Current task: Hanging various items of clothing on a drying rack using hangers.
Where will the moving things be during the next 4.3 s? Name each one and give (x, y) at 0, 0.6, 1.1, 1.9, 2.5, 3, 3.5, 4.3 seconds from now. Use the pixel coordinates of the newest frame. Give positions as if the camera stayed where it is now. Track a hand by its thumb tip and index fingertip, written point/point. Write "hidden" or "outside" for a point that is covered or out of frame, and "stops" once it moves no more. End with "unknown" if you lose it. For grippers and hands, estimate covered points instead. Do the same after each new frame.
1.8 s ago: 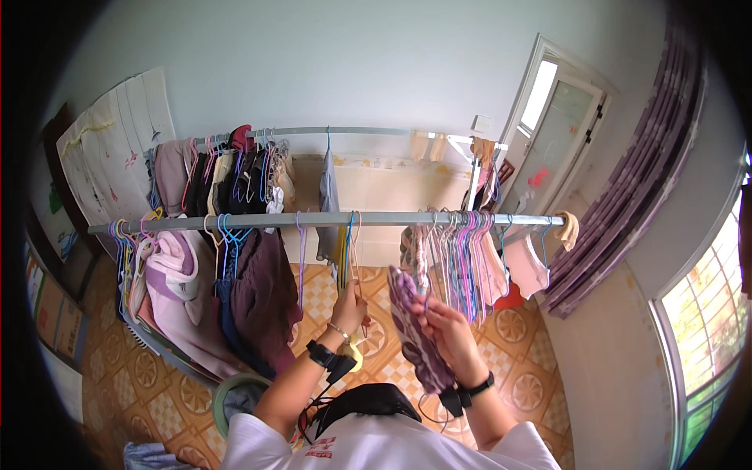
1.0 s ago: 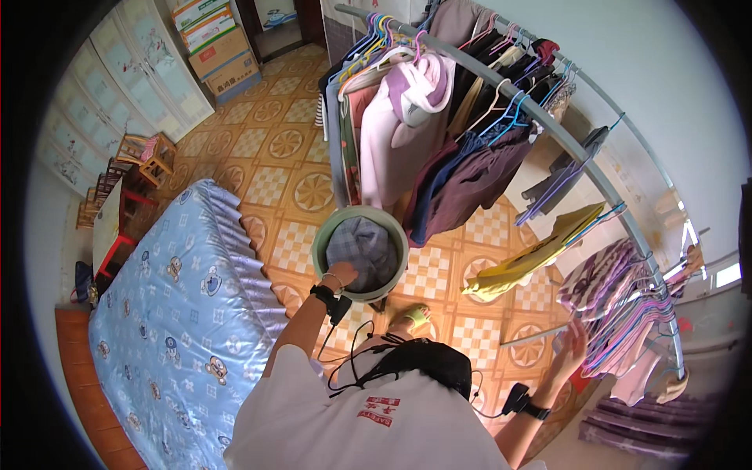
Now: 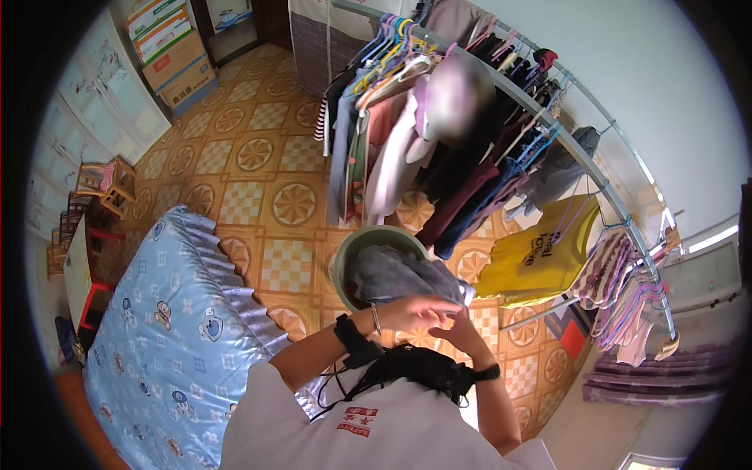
gray plaid pants with white waistband: (405, 280) (479, 333) (481, 376) outside outside (588, 438) (596, 428) (596, 407)
left hand: (437, 324)/(458, 308) (391, 292)/(393, 299) (490, 335)/(489, 349) (475, 362)/(475, 353) (577, 400)/(585, 395) (581, 323)/(577, 318) (587, 376)/(607, 350) (530, 299)/(541, 291)
right hand: (438, 330)/(442, 308) (569, 405)/(581, 379) (507, 414)/(517, 400) outside (560, 432)/(569, 420) (587, 420)/(588, 411) (540, 391)/(556, 375) (592, 389)/(593, 382)

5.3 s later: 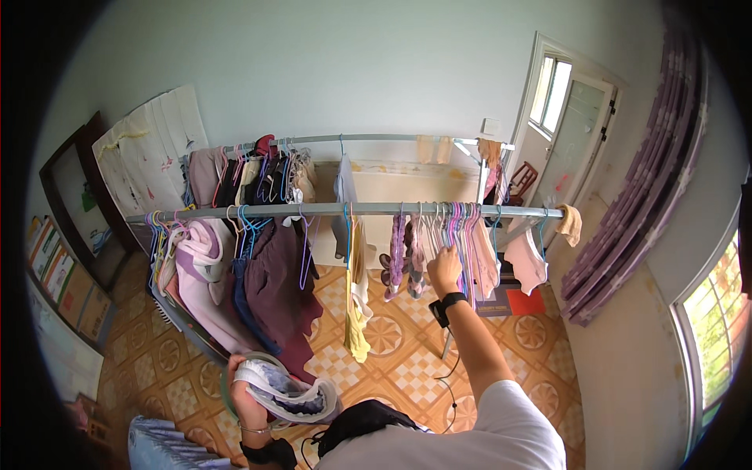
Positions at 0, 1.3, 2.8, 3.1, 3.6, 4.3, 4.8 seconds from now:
gray plaid pants with white waistband: (288, 391) (325, 361) (343, 368) (333, 362) (373, 353) (364, 354) (374, 370)
pale pinkish-white hanger: hidden (399, 365) (417, 314) (360, 301) (356, 307) (412, 310) (449, 302)
left hand: (245, 374)/(246, 364) (303, 312)/(292, 309) (340, 332)/(314, 327) (298, 322)/(275, 329) (291, 337)/(267, 347) (298, 318)/(300, 311) (335, 361)/(345, 350)
right hand: (437, 258)/(438, 254) (423, 367)/(413, 375) (365, 379)/(358, 359) (393, 371)/(384, 355) (459, 327)/(456, 319) (419, 308)/(418, 316) (455, 294)/(455, 304)

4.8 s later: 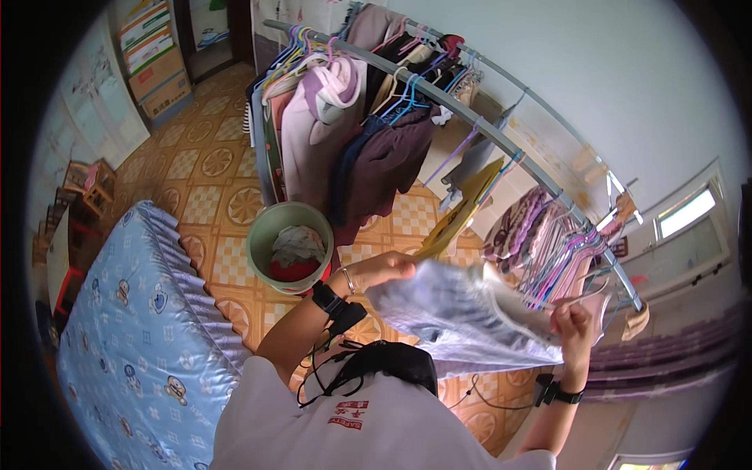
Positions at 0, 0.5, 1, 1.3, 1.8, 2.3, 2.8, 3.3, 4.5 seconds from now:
gray plaid pants with white waistband: (464, 317) (445, 312) (394, 271) (391, 233) (408, 200) (398, 177) stops
pale pinkish-white hanger: (555, 305) (509, 317) (449, 240) (436, 194) (445, 124) (429, 116) stops
yellow printed T-shirt on blue hanger: (464, 209) (464, 209) (464, 209) (464, 209) (464, 209) (464, 209) (464, 209) (456, 231) (436, 254)
left hand: (418, 278)/(426, 272) (419, 271)/(414, 252) (374, 193)/(370, 187) (373, 148)/(369, 136) (390, 161)/(387, 144) (373, 166)/(376, 160) (364, 174)/(366, 164) (386, 258)/(387, 264) (406, 318)/(398, 318)
right hand: (562, 304)/(554, 310) (515, 320)/(507, 322) (446, 267)/(433, 245) (434, 232)/(427, 214) (428, 161)/(429, 148) (399, 141)/(415, 130) (421, 274)/(429, 278) (427, 285)/(423, 282) (452, 321)/(463, 316)

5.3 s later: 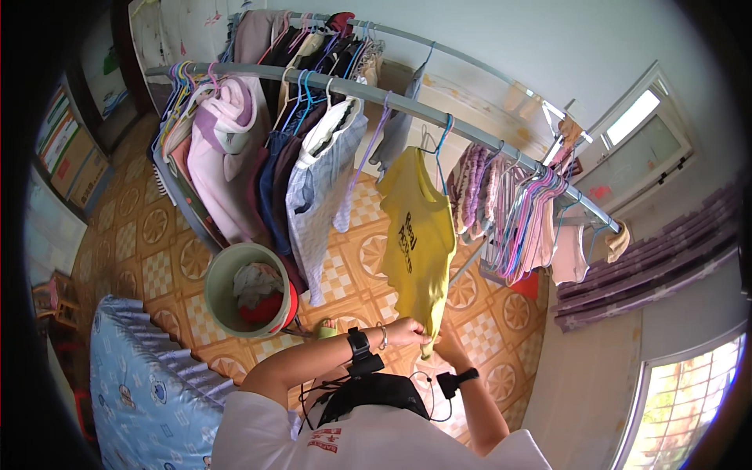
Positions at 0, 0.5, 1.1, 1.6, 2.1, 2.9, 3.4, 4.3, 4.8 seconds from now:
yellow printed T-shirt on blue hanger: (417, 241) (434, 276) (421, 263) (402, 270) (406, 274) (404, 196) stops
light gray shirt: (256, 283) (256, 283) (256, 283) (256, 283) (256, 283) (256, 283) (257, 277) (153, 299) (219, 278)
left hand: (430, 341)/(425, 343) (371, 295)/(367, 298) (348, 286)/(352, 294) (322, 332)/(317, 329) (305, 333)/(299, 333) (266, 300)/(263, 299) (265, 298)/(262, 291) (179, 246)/(200, 230) (158, 209)/(171, 169)
right hand: (436, 329)/(436, 318) (439, 335)/(433, 325) (455, 345)/(455, 340) (435, 361)/(439, 357) (453, 359)/(453, 361) (427, 396)/(428, 394) (424, 431)/(425, 429) (267, 299)/(270, 266) (360, 252)/(372, 240)

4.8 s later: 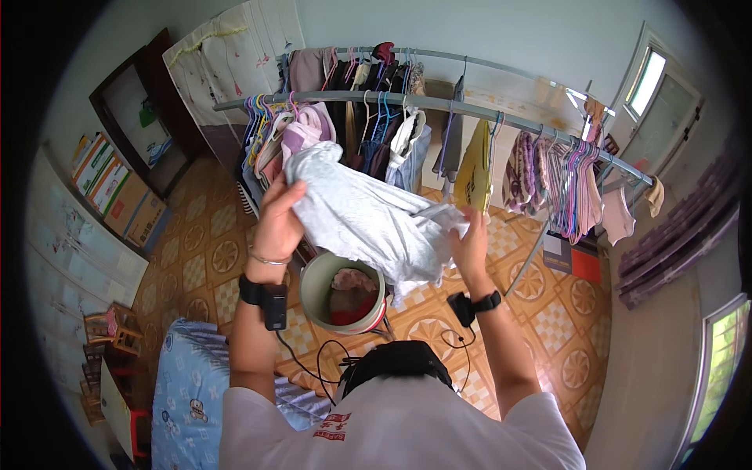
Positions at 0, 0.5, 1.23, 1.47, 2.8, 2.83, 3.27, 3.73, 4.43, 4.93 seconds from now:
light gray shirt: (370, 221) (423, 226) (469, 277) (467, 270) (500, 300) (502, 299) (503, 271) (485, 244) (441, 234) (459, 243)
bright pink hanger: hidden hidden hidden hidden hidden hidden hidden hidden (589, 201) (574, 288)
left hand: (303, 182)/(308, 156) (425, 177)/(409, 129) (463, 233)/(452, 217) (466, 225)/(453, 211) (433, 246)/(436, 245) (431, 247)/(435, 248) (436, 246)/(442, 255) (430, 242)/(437, 247) (419, 240)/(421, 236) (435, 242)/(438, 232)
right hand: (453, 223)/(461, 212) (438, 244)/(438, 247) (449, 289)/(482, 272) (447, 292)/(470, 279) (540, 276)/(534, 275) (536, 281)/(530, 281) (538, 258)/(529, 257) (547, 247)/(544, 243) (589, 195)/(588, 202) (581, 297)/(577, 299)

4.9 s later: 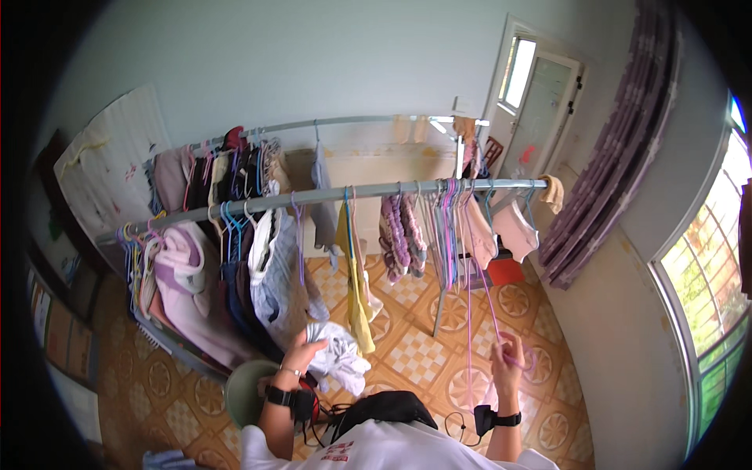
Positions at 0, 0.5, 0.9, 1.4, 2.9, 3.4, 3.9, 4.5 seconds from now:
light gray shirt: (337, 356) (372, 373) (407, 417) (401, 416) (432, 420) (406, 396) (417, 395) (427, 386)
bright pink hanger: (488, 335) (423, 385) (436, 396) (481, 402) (466, 382) (394, 350) (420, 351) (424, 338)
left hand: (326, 341)/(326, 328) (382, 361)/(387, 345) (421, 407)/(403, 385) (381, 364)/(382, 362) (407, 381)/(399, 375) (344, 371)/(336, 366) (354, 365)/(348, 362) (329, 370)/(326, 362)
right hand: (498, 341)/(495, 343) (430, 378)/(423, 378) (432, 385)/(422, 384) (482, 391)/(470, 392) (486, 388)/(477, 378) (482, 351)/(481, 356) (479, 374)/(481, 374) (500, 343)/(498, 338)

